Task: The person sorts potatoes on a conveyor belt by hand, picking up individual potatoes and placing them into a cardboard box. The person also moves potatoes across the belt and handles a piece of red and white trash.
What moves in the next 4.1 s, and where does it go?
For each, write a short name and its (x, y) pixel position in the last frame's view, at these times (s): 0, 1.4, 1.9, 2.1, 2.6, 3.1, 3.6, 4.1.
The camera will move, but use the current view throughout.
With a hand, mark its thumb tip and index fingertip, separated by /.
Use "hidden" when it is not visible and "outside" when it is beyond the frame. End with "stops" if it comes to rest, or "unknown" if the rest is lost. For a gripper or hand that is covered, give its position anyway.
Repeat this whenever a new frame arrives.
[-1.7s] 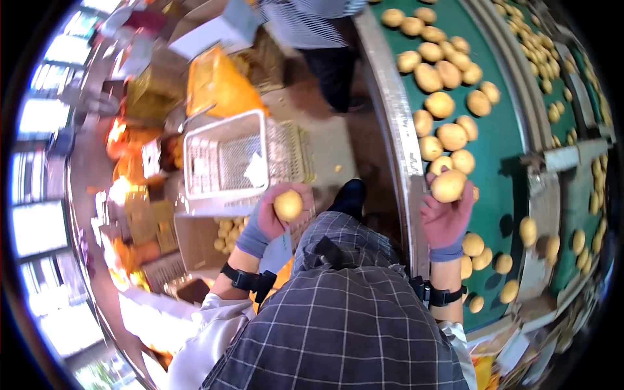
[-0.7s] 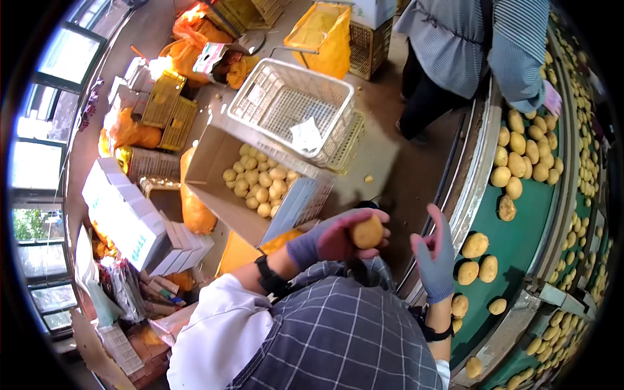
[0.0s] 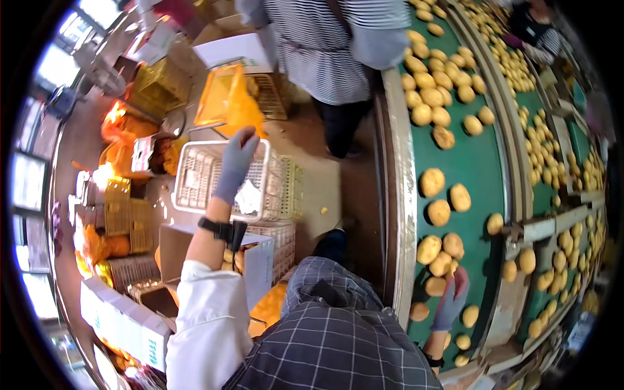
left hand: (254, 136)/(251, 129) (418, 269)/(441, 239) (418, 267)/(444, 245) (417, 280)/(445, 262) (410, 312)/(434, 305) (401, 307)/(425, 300) (447, 262)/(465, 251) (438, 288)/(456, 278)
right hand: (449, 279)/(457, 268) (435, 333)/(454, 330) (412, 305)/(428, 292) (412, 325)/(433, 315) (414, 349)/(438, 345) (420, 346)/(443, 345) (446, 291)/(468, 281) (422, 316)/(441, 308)

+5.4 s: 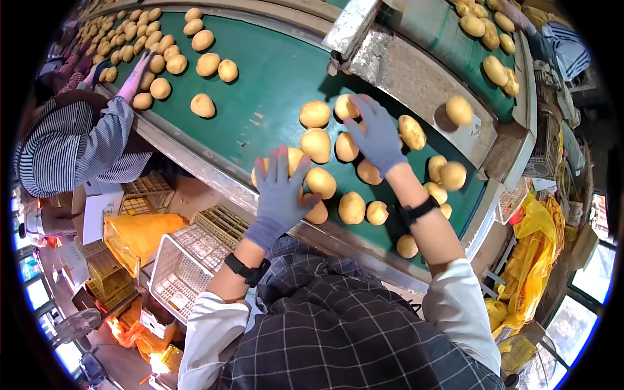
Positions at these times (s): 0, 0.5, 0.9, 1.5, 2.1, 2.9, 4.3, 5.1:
round pale potato: (346, 107) (334, 140) (357, 152) (311, 192) (260, 194) (213, 322) hidden hidden
left hand: (314, 195)/(305, 156) (315, 200)/(300, 157) (353, 205)/(355, 191) (262, 155)/(276, 151) (222, 177)/(261, 163) (200, 322)/(202, 312) (313, 206)/(298, 164) (329, 230)/(332, 186)
right hand: (348, 121)/(352, 98) (337, 143)/(336, 127) (374, 133)/(334, 131) (318, 183)/(295, 171) (314, 187)/(313, 154) (326, 219)/(319, 199) (400, 244)/(426, 219) (408, 221)/(419, 203)

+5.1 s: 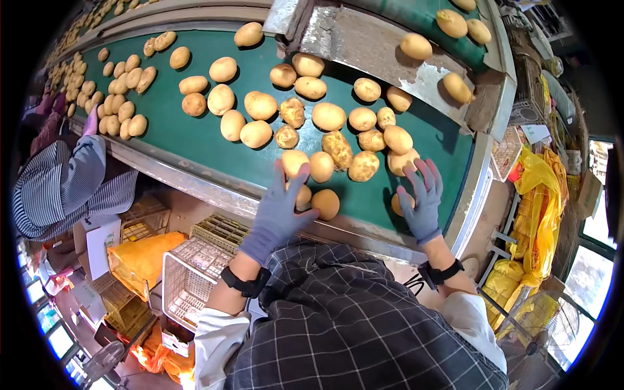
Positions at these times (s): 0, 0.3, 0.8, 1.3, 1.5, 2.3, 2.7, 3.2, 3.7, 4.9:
small scabby potato: (287, 136) (260, 130) (260, 165) (261, 202) (238, 211) (176, 299) (187, 293) (198, 287) (207, 282) hidden
long scabby potato: (337, 149) (337, 149) (337, 149) (273, 127) (276, 133) (325, 147) (325, 147) (325, 147) hidden hidden
small yellow potato: (255, 209) (255, 209) (255, 209) (255, 209) (255, 209) (255, 209) (255, 209) (255, 209) (255, 209) (192, 207)
round yellow potato: hidden hidden hidden hidden hidden (249, 205) (249, 205) (249, 205) (249, 205) (175, 199)
left hand: (314, 214)/(307, 167) (323, 220)/(330, 189) (224, 205)/(227, 191) (256, 192)/(274, 183) (226, 201)/(248, 188) (175, 291)/(170, 290) (197, 297)/(187, 304) (208, 354)/(199, 346) (234, 222)/(227, 226) (179, 216)/(176, 189)
right hand: (397, 189)/(404, 168) (272, 142)/(259, 125) (300, 176)/(295, 167) (272, 148)/(267, 120) (277, 147)/(271, 120) (364, 174)/(358, 158) (331, 192)/(325, 165) (323, 202)/(313, 181) (222, 212)/(208, 186) (182, 206)/(186, 153)

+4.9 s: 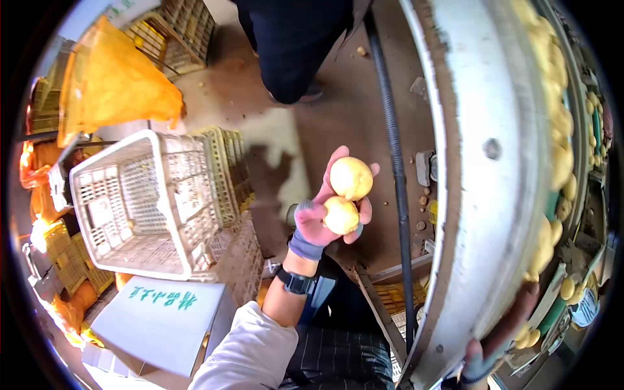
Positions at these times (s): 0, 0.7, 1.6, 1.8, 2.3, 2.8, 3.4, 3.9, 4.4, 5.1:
small yellow potato: (340, 214) (509, 384) (548, 349) hidden hidden hidden hidden hidden hidden hidden
round yellow potato: (351, 178) (548, 365) (540, 360) (533, 366) hidden hidden hidden hidden hidden hidden
greenish oval potato: hidden hidden hidden hidden hidden hidden hidden (501, 360) (515, 373) hidden
left hand: (315, 209)/(345, 146) (538, 380)/(570, 331) unknown
right hand: (477, 345)/(528, 287) (548, 357)/(546, 333) (546, 346)/(548, 339) (538, 356)/(537, 344) (468, 364)/(495, 344) (458, 384)/(480, 376) (457, 384)/(478, 374) (488, 368)/(510, 354) (521, 301)/(545, 281) (515, 360)/(529, 345)

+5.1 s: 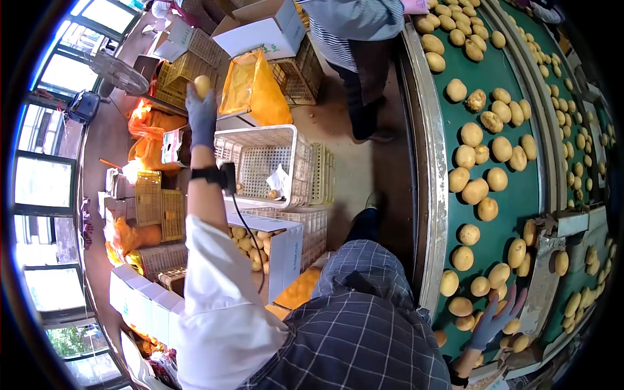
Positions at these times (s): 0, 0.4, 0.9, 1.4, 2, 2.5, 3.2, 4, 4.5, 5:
left hand: (210, 90)/(194, 87) (393, 181)/(395, 164) (466, 263)/(485, 242) (443, 302)/(462, 301) (456, 265)/(476, 241) (439, 321)/(461, 302) (496, 204)/(506, 178) (425, 331)/(444, 325) (447, 282)/(473, 254) (481, 220)/(494, 207)
right hand: (500, 298)/(515, 288) (488, 283)/(504, 273) (449, 291)/(468, 279) (449, 323)/(474, 322) (466, 296)/(487, 287) (455, 338)/(472, 335) (490, 265)/(509, 258) (450, 337)/(465, 333) (446, 324)/(468, 315) (461, 332)/(471, 327)

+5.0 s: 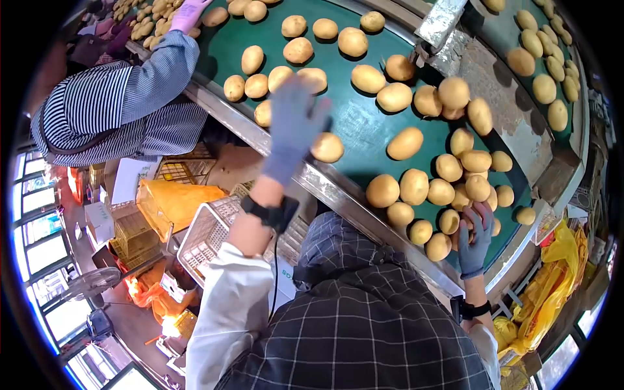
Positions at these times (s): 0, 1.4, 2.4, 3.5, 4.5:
large round potato: (382, 190) (350, 157) (287, 99) (132, 301) hidden
oval tan potato: hidden hidden (418, 194) (440, 197) (362, 212)
left hand: (337, 126)/(329, 104) (327, 131)/(373, 143) (304, 125)/(286, 93) (128, 296)/(122, 299) (349, 196)/(371, 186)
right hand: (461, 224)/(466, 210) (427, 201)/(426, 187) (432, 169)/(402, 172) (450, 176)/(428, 172) (405, 171)/(413, 140)

